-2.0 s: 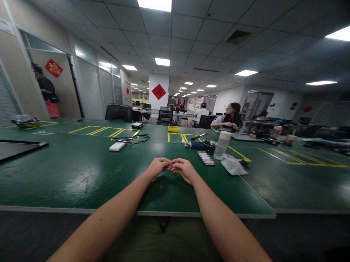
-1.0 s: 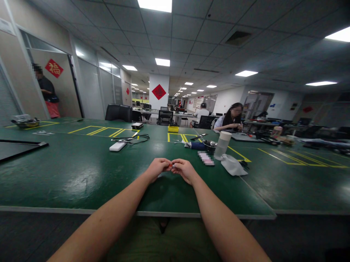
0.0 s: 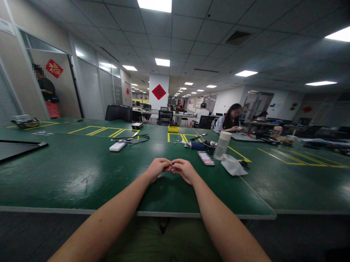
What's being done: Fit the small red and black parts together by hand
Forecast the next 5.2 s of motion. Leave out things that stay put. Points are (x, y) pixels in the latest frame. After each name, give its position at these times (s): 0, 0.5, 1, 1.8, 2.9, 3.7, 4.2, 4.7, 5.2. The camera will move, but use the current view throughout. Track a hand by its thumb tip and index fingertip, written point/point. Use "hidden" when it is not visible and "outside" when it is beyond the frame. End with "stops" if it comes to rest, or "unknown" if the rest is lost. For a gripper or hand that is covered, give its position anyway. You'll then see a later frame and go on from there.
right hand: (174, 166)/(172, 163) (174, 166)/(172, 164) (174, 166)/(172, 164) (174, 166)/(172, 164) (185, 155)/(174, 162) stops

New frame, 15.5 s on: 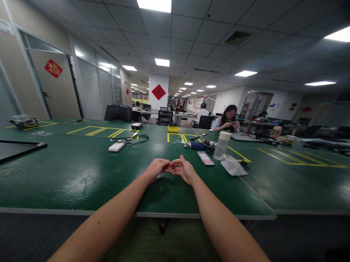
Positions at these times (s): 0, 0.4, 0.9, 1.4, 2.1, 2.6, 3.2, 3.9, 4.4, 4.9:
left hand: (171, 162)/(172, 166) (171, 162)/(171, 166) (170, 163)/(172, 164) (170, 167)/(172, 163) (170, 166)/(172, 163) (170, 164)/(171, 162) (166, 156)/(170, 162) (162, 153)/(170, 162) stops
right hand: (182, 156)/(173, 163) (182, 156)/(173, 163) (177, 158)/(173, 163) (173, 167)/(173, 163) (172, 167)/(173, 163) (174, 165)/(173, 162) (185, 155)/(175, 162) stops

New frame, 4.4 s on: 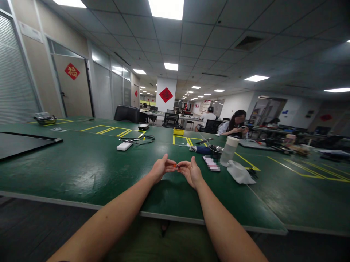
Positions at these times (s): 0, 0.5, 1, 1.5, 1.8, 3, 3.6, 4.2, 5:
left hand: (167, 155)/(176, 164) (168, 155)/(176, 164) (167, 155)/(176, 164) (167, 155)/(176, 164) (167, 155)/(176, 165) (167, 155)/(176, 165) (167, 155)/(176, 165) (168, 155)/(175, 165) (175, 169)/(176, 166)
right hand: (193, 157)/(181, 165) (192, 158)/(181, 165) (192, 157)/(181, 165) (192, 157)/(181, 165) (192, 158)/(181, 165) (192, 157)/(181, 165) (192, 157)/(181, 165) (192, 157)/(180, 165) (178, 170)/(178, 164)

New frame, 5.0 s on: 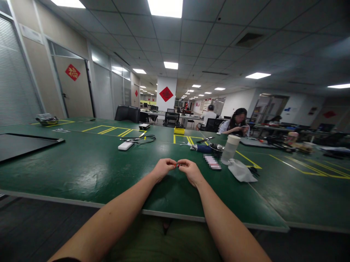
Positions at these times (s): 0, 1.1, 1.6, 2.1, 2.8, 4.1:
small red part: (177, 165) hidden hidden hidden hidden (190, 183)
small black part: (178, 165) hidden hidden (82, 166) hidden (175, 170)
left hand: (177, 167)/(177, 164) (176, 168)/(178, 170) (155, 169)/(152, 168) (85, 158)/(82, 163) (100, 150)/(104, 156) (176, 175)/(178, 173)
right hand: (179, 168)/(179, 162) (181, 166)/(179, 161) (179, 166)/(177, 167) (177, 166)/(176, 171) (179, 163)/(176, 170) (188, 169)/(188, 173)

